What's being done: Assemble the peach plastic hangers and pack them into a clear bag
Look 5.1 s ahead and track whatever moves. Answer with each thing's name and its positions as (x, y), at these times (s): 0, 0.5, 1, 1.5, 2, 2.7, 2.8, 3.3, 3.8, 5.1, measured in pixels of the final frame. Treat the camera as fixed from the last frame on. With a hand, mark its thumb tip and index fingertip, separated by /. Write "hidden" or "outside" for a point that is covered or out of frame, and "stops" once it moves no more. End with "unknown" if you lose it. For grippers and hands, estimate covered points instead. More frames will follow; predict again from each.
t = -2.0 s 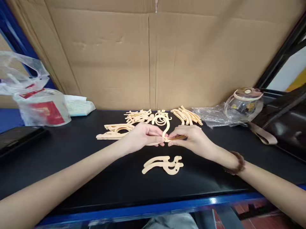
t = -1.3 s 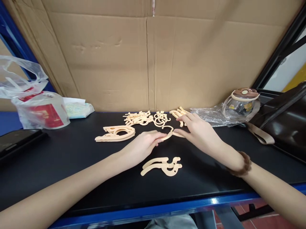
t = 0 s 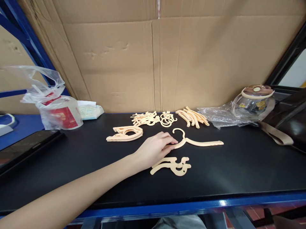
peach folding hanger: (184, 140) (184, 140) (184, 140) (219, 143) (165, 145) (172, 134) stops
peach notched hanger extension: (170, 160) (170, 160) (170, 160) (179, 164) (166, 148) (152, 129) (152, 128) (152, 129) (153, 131) (148, 126)
left hand: (174, 146)/(178, 145) (168, 133)/(171, 133) (178, 152)/(180, 153) (179, 167)/(182, 165) (153, 124)/(152, 130) (164, 134)/(150, 132) (164, 135)/(148, 133) (164, 136)/(147, 135) (165, 134)/(148, 138) (152, 128)/(153, 130)

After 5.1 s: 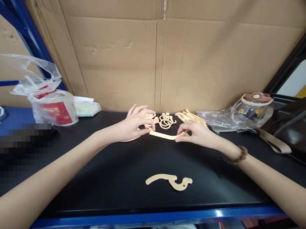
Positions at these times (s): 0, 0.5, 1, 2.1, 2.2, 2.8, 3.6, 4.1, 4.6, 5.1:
peach folding hanger: (171, 137) (171, 140) (169, 147) (160, 151) (159, 151) (149, 160) (168, 155) (151, 139) (150, 135) (147, 138)
peach notched hanger extension: (170, 179) (170, 179) (170, 179) (188, 170) (191, 162) (192, 159) (186, 156) (185, 143) (187, 149) (195, 155)
left hand: (150, 129)/(151, 132) (163, 148)/(167, 139) (153, 140)/(158, 145) (152, 136)/(155, 140) (150, 137)/(153, 143) (146, 144)/(164, 141) (172, 156)/(169, 156) (174, 150)/(173, 152) (177, 150)/(174, 152) (174, 151)/(174, 154)
right hand: (175, 142)/(178, 138) (170, 145)/(177, 134) (171, 152)/(171, 141) (189, 161)/(187, 168) (194, 150)/(192, 160) (191, 159)/(190, 151) (186, 166)/(182, 153) (184, 146)/(182, 147) (187, 153)/(190, 158) (187, 157)/(192, 163)

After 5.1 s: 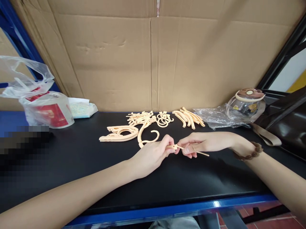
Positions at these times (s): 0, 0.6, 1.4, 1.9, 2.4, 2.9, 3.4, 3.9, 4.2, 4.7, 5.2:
peach folding hanger: (144, 137) (144, 142) (174, 146) (175, 147) (175, 147) (177, 147) (180, 154) (177, 152) (177, 151) (177, 150) (172, 147)
peach notched hanger extension: (191, 151) (183, 153) (193, 131) (180, 139) (180, 135) (179, 145) hidden hidden hidden hidden hidden
left hand: (171, 148)/(171, 151) (177, 151)/(173, 153) (163, 151)/(171, 146) (167, 148)/(169, 149) (171, 150)/(170, 151) (172, 149)/(171, 152) (172, 160)/(174, 140) (169, 161)/(168, 151) (172, 162)/(167, 152) (174, 162)/(167, 152) (172, 159)/(164, 150)
right hand: (183, 153)/(189, 159) (183, 161)/(194, 158) (199, 135)/(197, 146) (193, 138)/(194, 148) (192, 134)/(195, 141) (182, 139)/(185, 142) (189, 140)/(188, 147) (179, 140)/(180, 146) (180, 141)/(177, 145) (175, 142)/(174, 142) (176, 160)/(170, 142)

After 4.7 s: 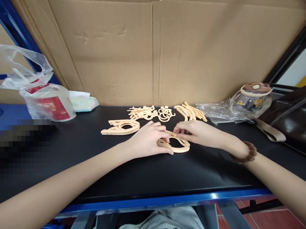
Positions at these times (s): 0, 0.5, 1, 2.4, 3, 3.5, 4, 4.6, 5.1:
peach folding hanger: (178, 144) (173, 141) (163, 130) (124, 123) (124, 123) (124, 123) (124, 124) (121, 124) (121, 124)
left hand: (175, 155)/(168, 146) (173, 152)/(165, 144) (163, 141)/(161, 121) (124, 131)/(129, 120) (120, 134)/(130, 115) (114, 135)/(130, 115) (115, 135)/(130, 112) (145, 115)/(140, 116) (147, 107)/(143, 110)
right hand: (176, 136)/(175, 136) (177, 153)/(171, 136) (176, 136)/(172, 121) (178, 141)/(172, 135) (178, 141)/(172, 135) (177, 140)/(172, 135) (177, 140)/(172, 135) (164, 119)/(166, 121) (164, 119)/(168, 121)

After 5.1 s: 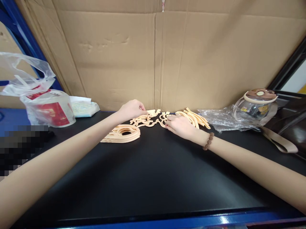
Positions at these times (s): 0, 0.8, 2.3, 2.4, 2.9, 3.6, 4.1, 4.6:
peach hanger hook: (163, 123) (184, 167) stops
peach notched hanger extension: (150, 113) (163, 143) hidden hidden (160, 157) stops
peach notched hanger extension: (152, 114) (166, 146) hidden hidden (169, 158) stops
curved peach hanger arm: hidden hidden (178, 113) (179, 109) (179, 144) (172, 138) (171, 140) (172, 137)
curved peach hanger arm: hidden hidden (180, 115) (180, 113) (168, 127) (175, 129) (171, 136) (173, 135)
left hand: (148, 114)/(144, 116) (173, 150)/(166, 142) (188, 171)/(184, 156) (188, 169)/(184, 157) (172, 134)/(170, 128) (164, 143)/(161, 140) (165, 141)/(164, 136) (164, 141)/(165, 137)
right hand: (166, 126)/(170, 128) (194, 120)/(196, 119) (176, 116)/(178, 113) (178, 113)/(180, 112) (172, 133)/(169, 133) (180, 129)/(173, 128) (180, 138)/(175, 130) (182, 143)/(183, 138)

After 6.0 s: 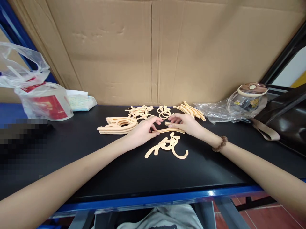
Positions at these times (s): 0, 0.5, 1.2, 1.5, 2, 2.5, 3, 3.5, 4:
curved peach hanger arm: (170, 129) (171, 129) (168, 126) (168, 126) (166, 126) (167, 122) (169, 118) (168, 115) (159, 120)
left hand: (159, 132)/(163, 124) (161, 132)/(163, 129) (158, 129)/(160, 128) (159, 131)/(160, 124) (151, 125)/(151, 130) (158, 117)/(153, 121) (157, 116)/(153, 118) (154, 113)/(149, 116) (161, 114)/(158, 109)
right hand: (169, 124)/(170, 122) (181, 133)/(182, 128) (178, 129)/(184, 131) (180, 124)/(181, 124) (178, 128)/(179, 128) (178, 122)/(181, 125) (180, 120)/(184, 122) (181, 117)/(183, 118) (172, 128)/(176, 133)

